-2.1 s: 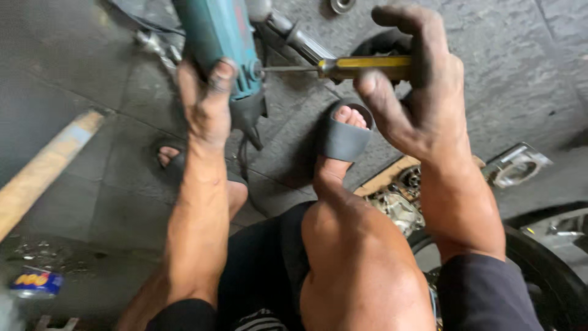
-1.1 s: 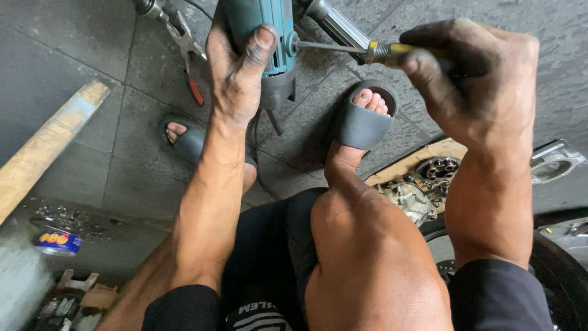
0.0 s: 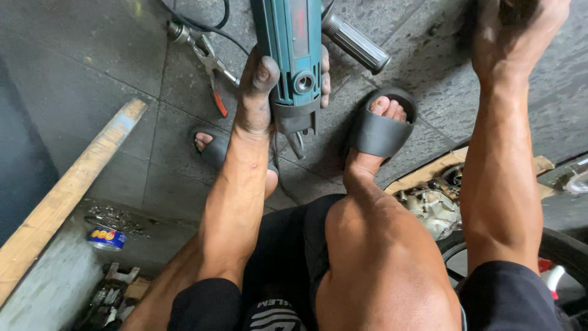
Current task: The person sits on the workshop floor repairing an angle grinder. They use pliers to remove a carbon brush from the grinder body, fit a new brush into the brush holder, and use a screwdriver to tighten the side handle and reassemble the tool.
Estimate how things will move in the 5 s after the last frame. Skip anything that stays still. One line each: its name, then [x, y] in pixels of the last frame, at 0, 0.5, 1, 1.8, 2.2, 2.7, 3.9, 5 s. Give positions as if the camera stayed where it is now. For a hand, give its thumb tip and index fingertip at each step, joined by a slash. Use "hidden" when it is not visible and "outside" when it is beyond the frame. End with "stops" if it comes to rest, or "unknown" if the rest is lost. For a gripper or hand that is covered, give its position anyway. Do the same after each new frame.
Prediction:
teal angle grinder: [289, 46] [284, 35] [277, 29] [254, 12] [244, 5] [236, 4] outside outside
yellow-handled screwdriver: hidden hidden outside [319, 94] [318, 89] [399, 28] [401, 8] [280, 105]
left hand: [261, 71]/[316, 48] [258, 71]/[313, 45] [258, 66]/[302, 45] [257, 76]/[284, 31] [251, 74]/[276, 27] [236, 76]/[267, 22] [189, 69]/[244, 30] [212, 112]/[238, 35]

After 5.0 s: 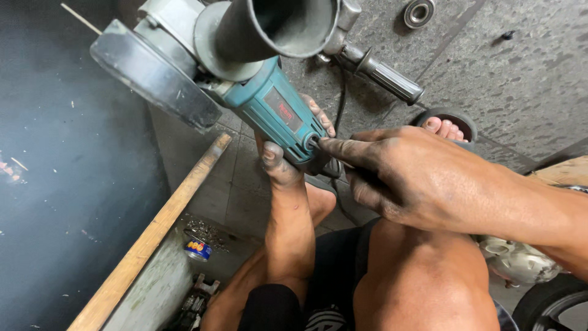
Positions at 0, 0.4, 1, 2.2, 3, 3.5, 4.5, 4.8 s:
teal angle grinder: [239, 83] [227, 79] [227, 79] [248, 74] [231, 66] [233, 77] [197, 85] [188, 76]
yellow-handled screwdriver: [318, 143] [313, 141] [314, 144] [320, 147] [346, 156] [340, 155] [349, 138] [347, 145]
left hand: [270, 151]/[291, 94] [259, 149]/[277, 79] [260, 151]/[276, 79] [278, 158]/[309, 112] [255, 142]/[279, 74] [266, 154]/[275, 82] [263, 158]/[253, 94] [241, 162]/[247, 88]
right hand: [365, 189]/[318, 140] [345, 193]/[321, 137] [361, 192]/[312, 149] [369, 190]/[329, 144] [364, 191]/[331, 134] [359, 189]/[317, 142] [351, 163]/[326, 113] [356, 163]/[331, 119]

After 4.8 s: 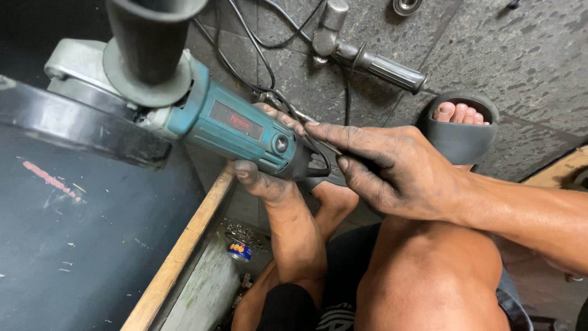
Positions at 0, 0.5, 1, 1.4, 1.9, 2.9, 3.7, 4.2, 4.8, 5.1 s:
teal angle grinder: [184, 103] [187, 108] [319, 15] [256, 20] [253, 21] [268, 29] [217, 66] [217, 71] [228, 74] [234, 74]
yellow-handled screwdriver: [333, 149] [322, 153] outside outside outside outside outside outside [299, 147] [345, 146]
metal hammer with ribbed grip: [366, 61] [366, 61] [366, 61] [364, 58] [348, 81] [356, 83] [311, 91] stops
left hand: [238, 175]/[243, 103] [248, 174]/[240, 109] [349, 55]/[288, 40] [292, 66]/[264, 39] [290, 60]/[239, 61] [303, 69]/[248, 64] [224, 134]/[274, 81] [221, 135]/[262, 76] [226, 138]/[276, 77] [229, 139]/[281, 87]
right hand: [348, 164]/[316, 125] [347, 167]/[319, 132] outside [341, 74]/[367, 29] [347, 111]/[362, 72] [368, 117]/[361, 75] [337, 127]/[333, 106] [479, 27]/[465, 16] [338, 151]/[325, 132] [326, 154]/[304, 131]

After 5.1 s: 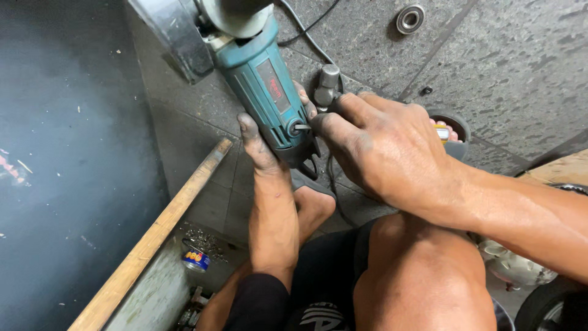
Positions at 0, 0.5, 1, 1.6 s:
teal angle grinder: [248, 60] [255, 61] [276, 59] [276, 64]
yellow-handled screwdriver: [377, 131] [430, 124] [451, 109] [447, 103]
left hand: [235, 124]/[288, 82] [247, 126]/[287, 84] [272, 121]/[276, 83] [265, 128]/[272, 87]
right hand: [336, 147]/[319, 121] [331, 140]/[335, 127] [327, 133]/[344, 106] [330, 140]/[352, 116]

